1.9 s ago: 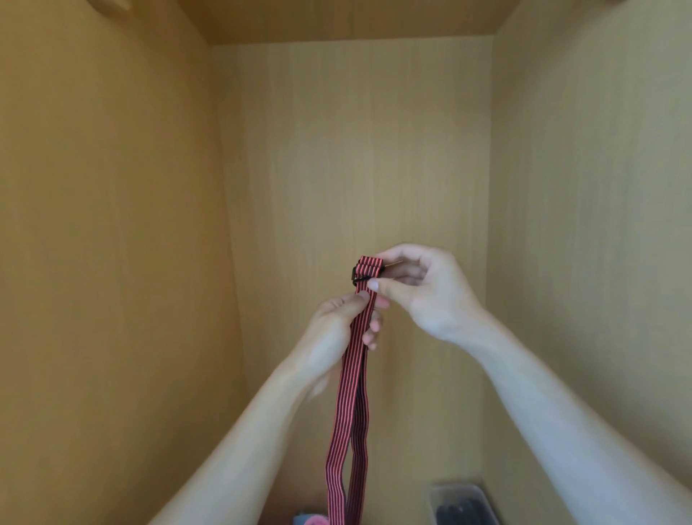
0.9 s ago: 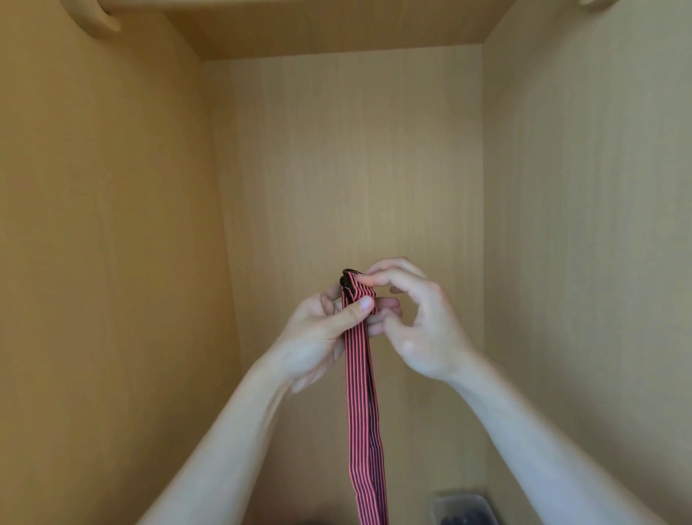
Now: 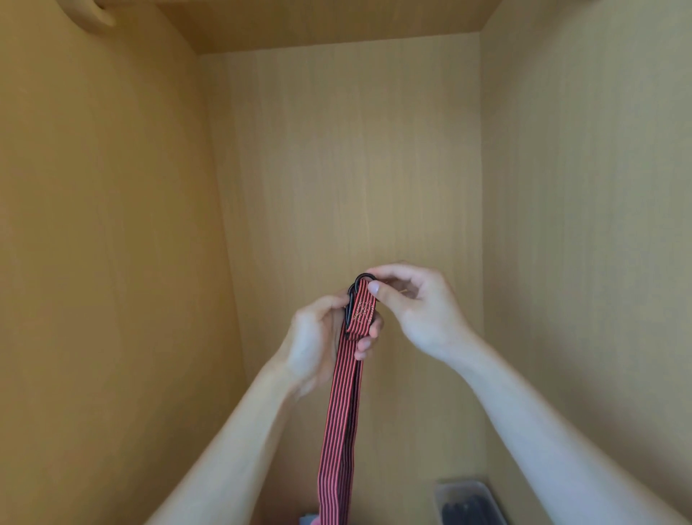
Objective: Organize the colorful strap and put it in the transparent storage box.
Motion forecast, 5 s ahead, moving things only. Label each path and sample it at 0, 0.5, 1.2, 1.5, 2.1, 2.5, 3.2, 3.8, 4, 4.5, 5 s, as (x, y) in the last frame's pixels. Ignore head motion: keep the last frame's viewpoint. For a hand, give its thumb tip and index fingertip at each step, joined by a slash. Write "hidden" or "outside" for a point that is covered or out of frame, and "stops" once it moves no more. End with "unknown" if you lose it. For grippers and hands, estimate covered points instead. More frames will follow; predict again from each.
red and black striped strap: (351, 341) (361, 339) (362, 337) (355, 336) (361, 338) (363, 335) (364, 340) (370, 340) (371, 340) (373, 338) (361, 335)
left hand: (353, 302)/(387, 301) (359, 303)/(370, 302) (359, 300)/(371, 304) unknown
right hand: (370, 282)/(363, 280) (370, 274)/(360, 274) (384, 269)/(371, 276) (385, 265)/(371, 272) (379, 278)/(369, 290) (384, 278)/(367, 266) (379, 291)/(376, 293) (380, 279)/(372, 263) (379, 275)/(371, 271) (387, 268)/(370, 274) (367, 295)/(366, 294)

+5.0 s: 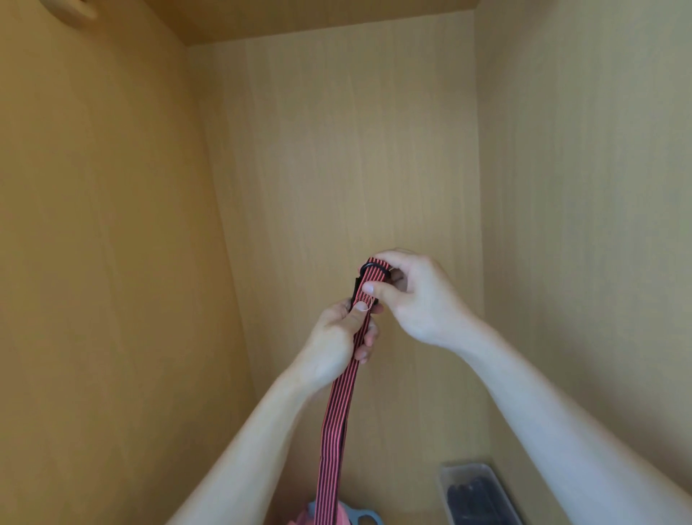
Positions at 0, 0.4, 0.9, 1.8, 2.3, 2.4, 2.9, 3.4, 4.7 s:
red and black striped strap: (360, 325) (355, 328) (353, 329) (347, 342) (353, 347) (353, 345) (365, 324) (373, 308) (369, 338)
left hand: (363, 301)/(379, 314) (357, 295)/(373, 317) (351, 300)/(368, 312) (292, 266)/(359, 285) (312, 270)/(365, 290) (323, 278)/(373, 303) (355, 293)/(376, 326) (368, 306)/(384, 320) (369, 289)/(392, 293)
right hand: (365, 285)/(363, 284) (362, 281)/(361, 268) (362, 285)/(360, 267) (346, 316)/(349, 311) (345, 330)/(346, 292) (348, 322)/(348, 286) (366, 289)/(376, 253) (374, 278)/(391, 257) (376, 312)/(363, 289)

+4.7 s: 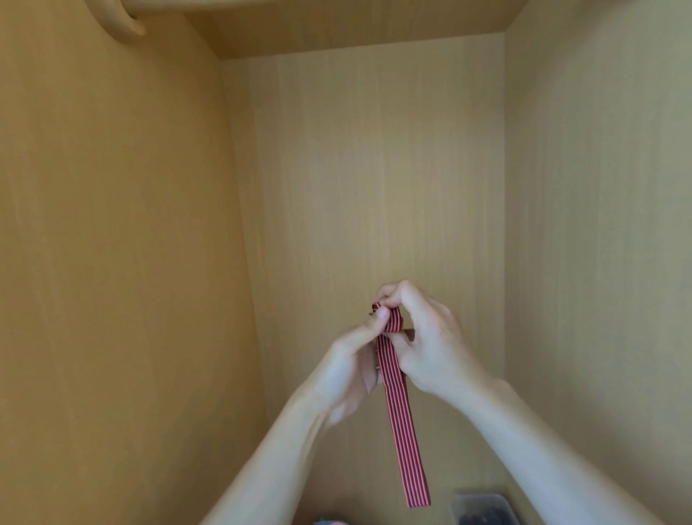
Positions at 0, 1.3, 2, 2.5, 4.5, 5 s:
red and black striped strap: (389, 357) (384, 340) (381, 336) (383, 334) (380, 323) (387, 336)
left hand: (392, 308)/(414, 312) (391, 341)/(394, 288) (375, 339)/(391, 321) (382, 324)/(400, 325) (391, 341)/(378, 307) (387, 378)/(382, 315)
right hand: (397, 330)/(386, 308) (380, 322)/(380, 296) (384, 315)/(395, 275) (386, 313)/(390, 266) (403, 323)/(386, 300) (381, 344)/(376, 298)

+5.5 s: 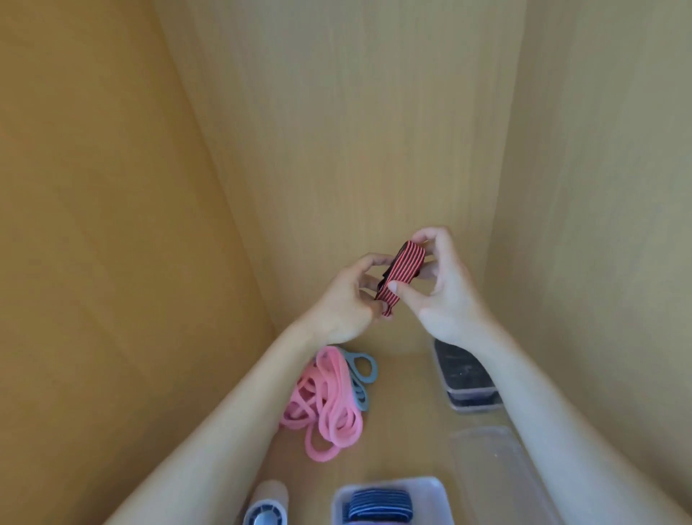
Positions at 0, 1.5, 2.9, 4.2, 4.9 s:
red and black striped strap: (401, 273) (426, 515) outside outside outside
transparent plastic lid: (500, 476) (500, 476) (500, 476) (442, 473) (386, 499)
left hand: (377, 309)/(391, 265) outside outside/(413, 481) (394, 515)/(396, 462) (359, 497)/(355, 504)
right hand: (389, 287)/(410, 245) outside/(414, 474) (425, 506)/(423, 498) outside (448, 474)/(452, 475)

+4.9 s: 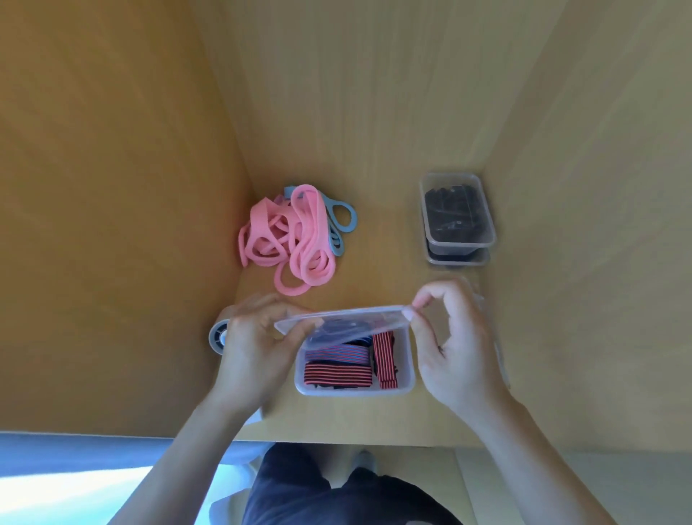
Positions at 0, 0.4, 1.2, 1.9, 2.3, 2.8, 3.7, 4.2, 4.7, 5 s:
transparent storage box: (355, 363) (355, 363) (355, 363) (355, 363) (355, 363) (355, 363) (351, 358) (346, 359) (352, 348) (356, 343)
transparent plastic lid: (346, 323) (349, 347) (355, 355) (356, 361) (358, 361) (356, 353) (350, 353) (346, 353) (352, 342) (356, 337)
left hand: (318, 318)/(314, 323) (321, 320)/(303, 299) (314, 336)/(330, 317) (339, 351)/(333, 312) (345, 351)/(343, 312) (350, 345)/(342, 307) (324, 336)/(329, 302) (308, 348)/(301, 313) (330, 367)/(307, 317) (344, 374)/(317, 318)
right hand: (415, 306)/(419, 306) (396, 319)/(400, 310) (397, 329)/(386, 314) (403, 331)/(388, 317) (399, 338)/(383, 315) (371, 341)/(379, 300) (345, 411)/(359, 330) (344, 404)/(358, 328) (347, 384)/(359, 319) (351, 374)/(368, 318)

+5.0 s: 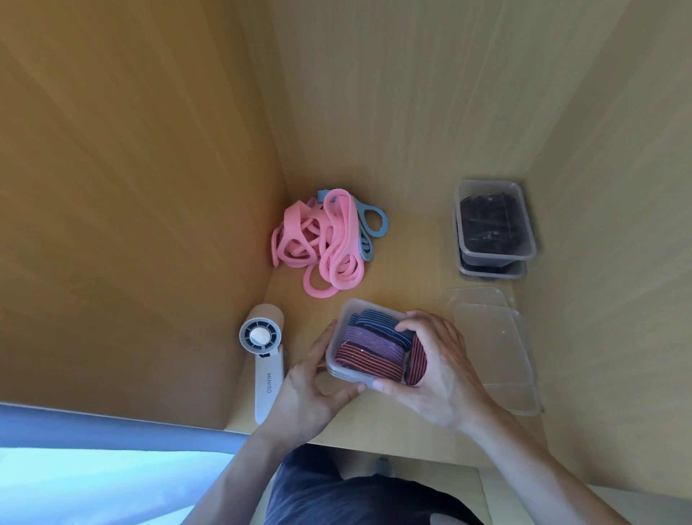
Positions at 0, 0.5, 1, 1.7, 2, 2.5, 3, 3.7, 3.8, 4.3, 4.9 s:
red and black striped strap: (416, 360) (416, 358) (417, 350) (416, 335) (416, 342) (417, 355) (418, 369) (421, 360) (418, 347) (418, 316) (444, 264)
transparent storage box: (382, 352) (382, 351) (381, 344) (378, 335) (393, 332) (396, 325) (393, 332) (391, 328) (387, 321) (385, 302) (398, 262)
transparent plastic lid: (382, 345) (382, 344) (381, 336) (379, 315) (394, 313) (399, 309) (398, 313) (399, 309) (395, 305) (388, 281) (399, 255)
empty clear plastic container: (373, 368) (373, 367) (371, 365) (386, 373) (396, 374) (389, 370) (388, 373) (394, 362) stops
left hand: (367, 382)/(343, 323) (370, 380)/(347, 325) (363, 374)/(343, 321) (361, 332)/(352, 305) (378, 336)/(368, 304) (369, 347)/(352, 296) (372, 327)/(366, 289) (365, 310)/(361, 284) (354, 304)/(354, 282) (342, 284)/(348, 269) (363, 279)/(324, 218)
right hand: (375, 383)/(395, 326) (374, 383)/(397, 327) (377, 378)/(399, 321) (377, 346)/(393, 313) (367, 335)/(376, 281) (371, 321)/(379, 270) (364, 325)/(371, 273) (386, 291)/(371, 272) (403, 286)/(383, 273) (451, 278)/(431, 294) (454, 278)/(481, 222)

